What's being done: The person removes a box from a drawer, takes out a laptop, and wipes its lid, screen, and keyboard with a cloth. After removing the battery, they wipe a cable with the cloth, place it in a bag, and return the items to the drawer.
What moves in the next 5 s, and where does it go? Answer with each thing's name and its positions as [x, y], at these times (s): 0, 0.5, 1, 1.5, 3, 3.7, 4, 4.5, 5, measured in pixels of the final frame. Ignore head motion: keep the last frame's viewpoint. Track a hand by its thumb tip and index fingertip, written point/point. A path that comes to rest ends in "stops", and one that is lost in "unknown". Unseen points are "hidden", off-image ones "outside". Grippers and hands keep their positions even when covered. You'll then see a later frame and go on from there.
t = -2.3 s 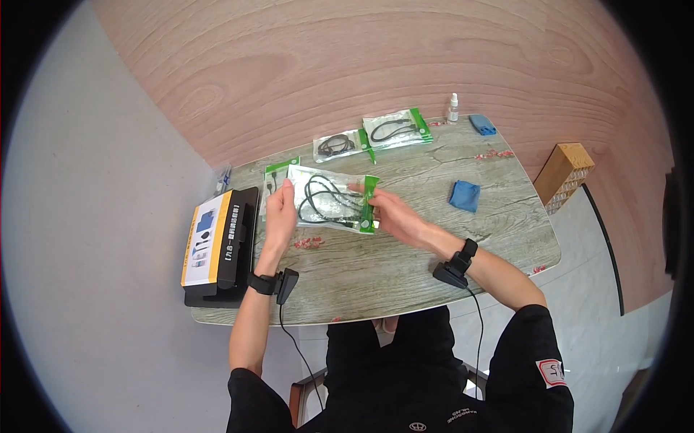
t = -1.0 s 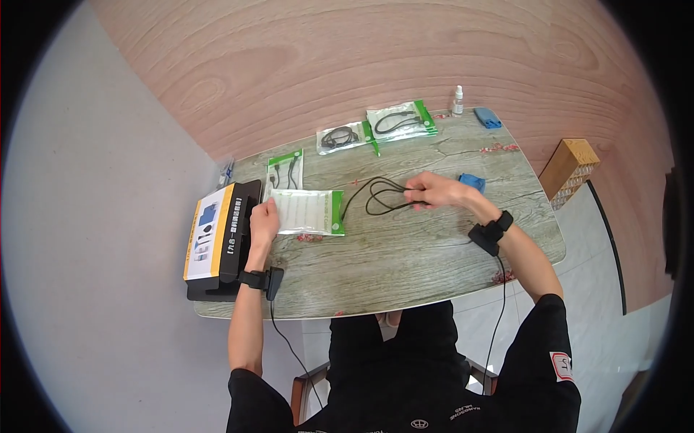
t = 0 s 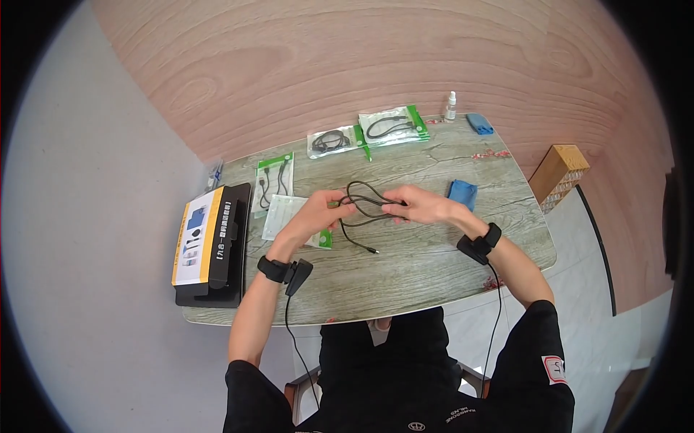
bunch of black cables: [363, 206] [364, 209] [363, 204] [358, 192] [354, 182] [345, 164] [359, 174] [345, 162] [340, 142]
blue cleaning cloth: [462, 194] [462, 194] [462, 194] [462, 194] [354, 159] [375, 157] [378, 167] [381, 151] [374, 116]
left hand: [357, 208]/[355, 211] [359, 203]/[359, 205] [369, 182]/[361, 202] [357, 170]/[349, 193] [343, 149]/[351, 158] [335, 149]/[335, 165] [356, 156]/[353, 174] [338, 150]/[339, 168] [334, 136]/[343, 149]
right hand: [382, 208]/[390, 215] [381, 218]/[390, 217] [373, 196]/[378, 196] [432, 175]/[436, 170] [349, 157]/[353, 162] [370, 159]/[369, 175] [366, 166]/[381, 181] [376, 149]/[379, 165] [383, 114]/[378, 133]

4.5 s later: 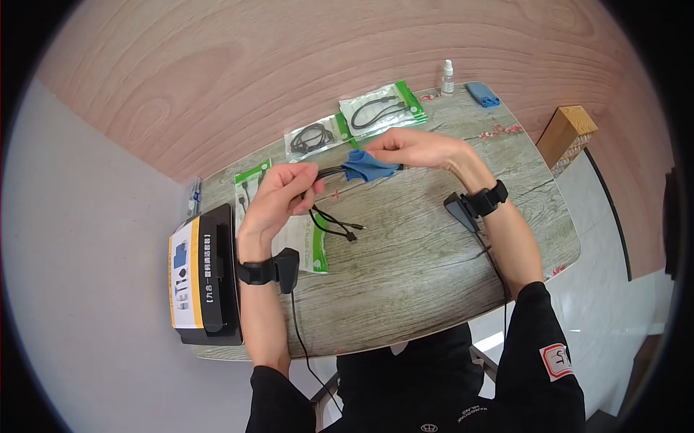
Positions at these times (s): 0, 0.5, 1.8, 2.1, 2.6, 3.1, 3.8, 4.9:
bunch of black cables: [324, 180] [312, 154] [302, 162] [298, 161] [300, 162] [303, 160] [319, 171] [299, 182]
blue cleaning cloth: [368, 166] [354, 118] [321, 172] [320, 169] [324, 172] [329, 169] [348, 157] [444, 166]
left hand: [311, 167]/[318, 189] [304, 148]/[318, 162] [281, 140]/[306, 149] [262, 141]/[278, 145] [236, 146]/[250, 145] [239, 151]/[248, 147] [305, 156]/[318, 187] [294, 154]/[288, 184]
right hand: [362, 155]/[370, 173] [365, 106]/[362, 130] [320, 169]/[319, 189] [320, 169]/[325, 191] [325, 173]/[332, 197] [330, 170]/[338, 194] [349, 150]/[366, 185] [432, 156]/[437, 142]

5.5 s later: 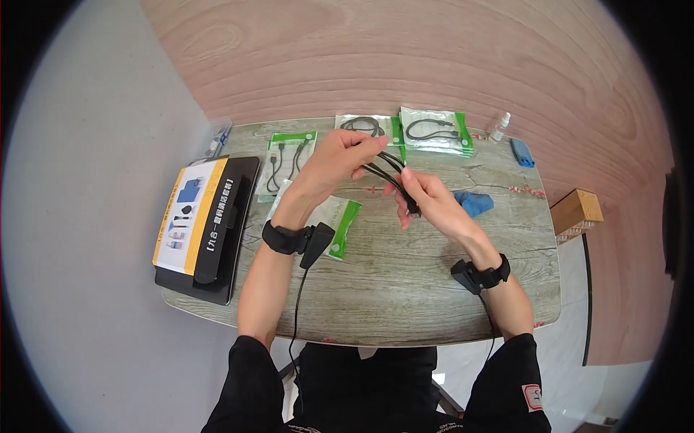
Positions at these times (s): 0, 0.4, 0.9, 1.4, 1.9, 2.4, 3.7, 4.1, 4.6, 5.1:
clear plastic bag with green top: [325, 221] [325, 221] [321, 220] [333, 237] [345, 232] [380, 222] [372, 179] [367, 121] [362, 123] [364, 125]
bunch of black cables: [386, 171] [384, 170] [394, 194] [400, 211] [399, 218] [398, 217] [379, 186] [365, 120] [358, 122] [359, 123]
left hand: [386, 139]/[370, 163] [369, 147]/[367, 171] [338, 259]/[345, 193] [351, 278]/[352, 209] [366, 262]/[363, 201] [401, 247]/[398, 193] [409, 211]/[388, 151] [359, 139]/[329, 118] [332, 148]/[331, 133] [333, 147]/[330, 128]
right hand: [405, 171]/[387, 195] [401, 180]/[406, 182] [411, 187]/[421, 206] [413, 200]/[431, 216] [410, 207]/[426, 224] [412, 194]/[415, 205] [397, 181]/[399, 168] [398, 117]/[395, 118] [378, 128]/[394, 114] [377, 141]/[378, 122]

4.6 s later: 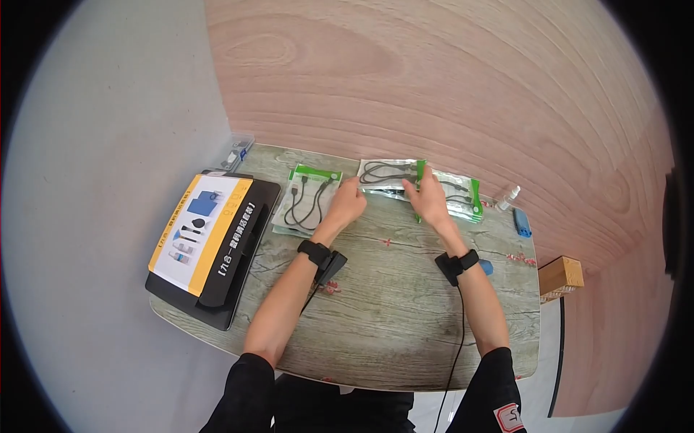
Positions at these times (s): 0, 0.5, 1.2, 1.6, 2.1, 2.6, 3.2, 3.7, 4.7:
clear plastic bag with green top: [306, 200] [306, 200] [310, 197] [309, 197] [312, 206] [365, 266] [379, 270] [387, 245] [402, 242]
bunch of black cables: [305, 204] [305, 204] [313, 196] [311, 193] [312, 203] [364, 265] [378, 268] [379, 244] [383, 241]
left hand: [357, 193]/[357, 178] [357, 192]/[357, 172] [324, 212]/[297, 190] [321, 218]/[305, 198] [331, 233]/[323, 217] [368, 313]/[375, 281] [374, 318]/[384, 289] [350, 240]/[341, 245] [365, 212]/[361, 230]
right hand: [404, 184]/[421, 173] [399, 195]/[403, 177] [422, 226]/[431, 199] [435, 223]/[441, 201] [421, 230]/[425, 212] [385, 256]/[390, 242] [393, 249]/[401, 246] [422, 237]/[419, 246] [433, 241]/[411, 239]

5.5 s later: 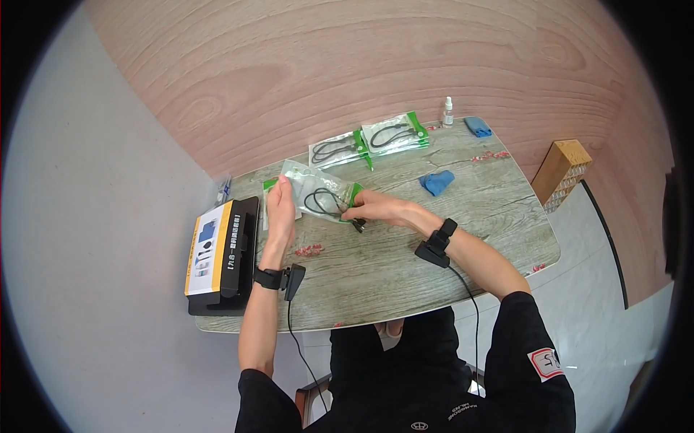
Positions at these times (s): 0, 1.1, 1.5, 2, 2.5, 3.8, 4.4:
blue cleaning cloth: [437, 182] [437, 182] [437, 182] [437, 182] [434, 184] [357, 173] [366, 179]
clear plastic bag with green top: [320, 193] [301, 207] stops
bunch of black cables: [331, 205] [368, 188] [353, 200] [354, 187] [337, 177] [358, 187] [348, 176]
left hand: [281, 177]/[299, 185] [268, 198]/[260, 197] [340, 197]/[349, 198] [341, 168]/[344, 184] [330, 156]/[326, 179] [348, 166]/[349, 184] [336, 160]/[336, 175]
right hand: [344, 218]/[345, 217] [373, 188]/[385, 200] [360, 200]/[366, 212] [367, 192]/[369, 202] [439, 180]/[453, 176] [359, 161]/[359, 167] [359, 173]/[362, 173]

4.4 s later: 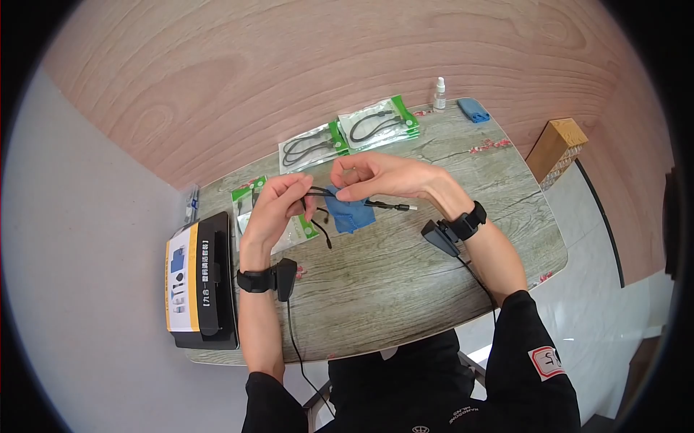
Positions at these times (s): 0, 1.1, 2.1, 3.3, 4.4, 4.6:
blue cleaning cloth: [349, 211] [352, 202] [328, 189] [317, 181] [344, 198] [373, 183]
bunch of black cables: [324, 199] [332, 203] [325, 212] [318, 178] [278, 169] [272, 175]
left hand: [307, 177]/[310, 196] [325, 188]/[324, 208] [313, 177]/[319, 193] [308, 166]/[317, 168] [246, 154]/[256, 166] [241, 160]/[245, 175]
right hand: [339, 198]/[342, 193] [350, 189]/[358, 189] [330, 189]/[326, 173] [330, 166]/[319, 166] [336, 200]/[336, 201] [369, 186]/[374, 182]

